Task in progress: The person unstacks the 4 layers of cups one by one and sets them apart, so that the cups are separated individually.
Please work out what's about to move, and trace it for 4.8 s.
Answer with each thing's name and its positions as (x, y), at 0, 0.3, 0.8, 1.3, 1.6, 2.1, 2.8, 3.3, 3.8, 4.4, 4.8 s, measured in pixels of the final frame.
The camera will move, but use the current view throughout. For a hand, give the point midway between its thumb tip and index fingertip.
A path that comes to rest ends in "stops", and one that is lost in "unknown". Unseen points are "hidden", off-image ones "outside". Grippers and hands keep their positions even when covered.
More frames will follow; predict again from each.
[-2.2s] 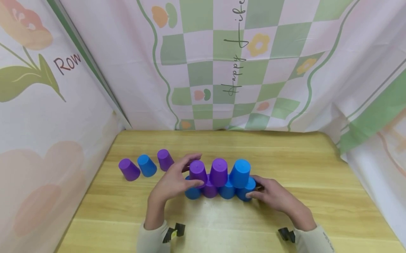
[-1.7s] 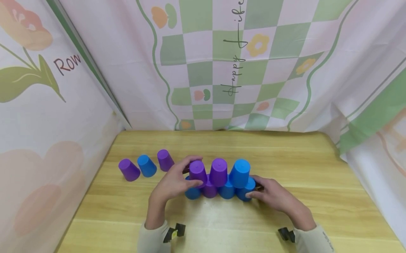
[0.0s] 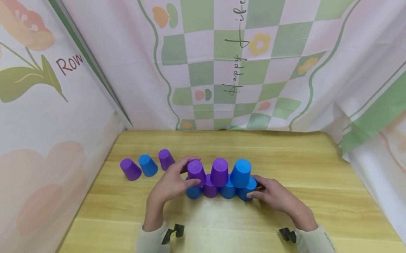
purple plastic cup: (196, 172) (193, 172) (184, 173) (173, 175) (166, 179) (155, 182) (135, 187) (131, 187) stops
left hand: (208, 170) (204, 170) (195, 171) (184, 173) (178, 175) (168, 179) (147, 183) (141, 184) stops

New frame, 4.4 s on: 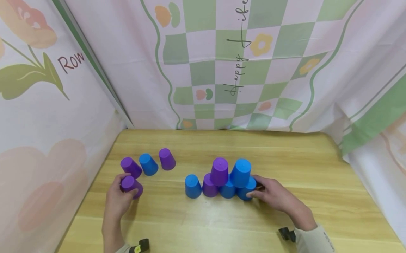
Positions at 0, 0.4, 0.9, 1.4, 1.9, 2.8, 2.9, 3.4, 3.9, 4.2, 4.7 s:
left hand: (141, 183) (140, 184) (139, 184) (137, 180) (138, 172) (206, 162) (212, 162) (228, 163) (230, 164) stops

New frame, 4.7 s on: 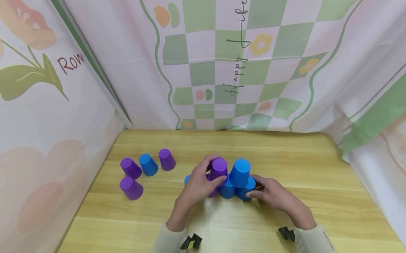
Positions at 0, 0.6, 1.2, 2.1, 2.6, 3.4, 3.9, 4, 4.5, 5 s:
purple plastic cup: (219, 171) (215, 169) (203, 168) (181, 168) (165, 170) (151, 175) (150, 176) stops
left hand: (231, 166) (227, 165) (214, 165) (191, 163) (174, 165) (161, 169) (160, 172) stops

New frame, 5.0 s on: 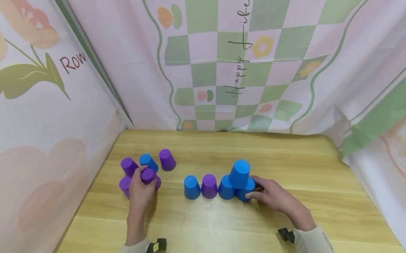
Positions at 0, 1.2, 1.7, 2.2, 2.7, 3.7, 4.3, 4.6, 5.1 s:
left hand: (159, 174) (155, 168) (167, 163) (188, 164) (208, 165) (243, 168) (250, 167) stops

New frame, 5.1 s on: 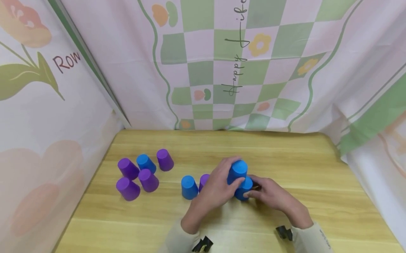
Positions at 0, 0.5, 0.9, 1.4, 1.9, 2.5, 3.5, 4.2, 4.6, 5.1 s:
blue plastic cup: (237, 173) (226, 171) (216, 168) (208, 167) (194, 162) (172, 157) (165, 161) (166, 167) (168, 170) (169, 173)
left hand: (251, 167) (238, 164) (227, 161) (218, 159) (205, 155) (181, 151) (174, 156) (175, 160) (177, 164) (178, 168)

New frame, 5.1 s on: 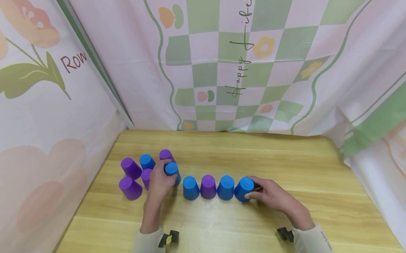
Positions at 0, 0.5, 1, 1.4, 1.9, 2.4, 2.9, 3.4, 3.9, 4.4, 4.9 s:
left hand: (181, 168) (180, 169) (179, 169) (179, 167) (178, 161) (190, 164) (201, 177) (203, 181) (202, 184) (201, 184) (199, 184)

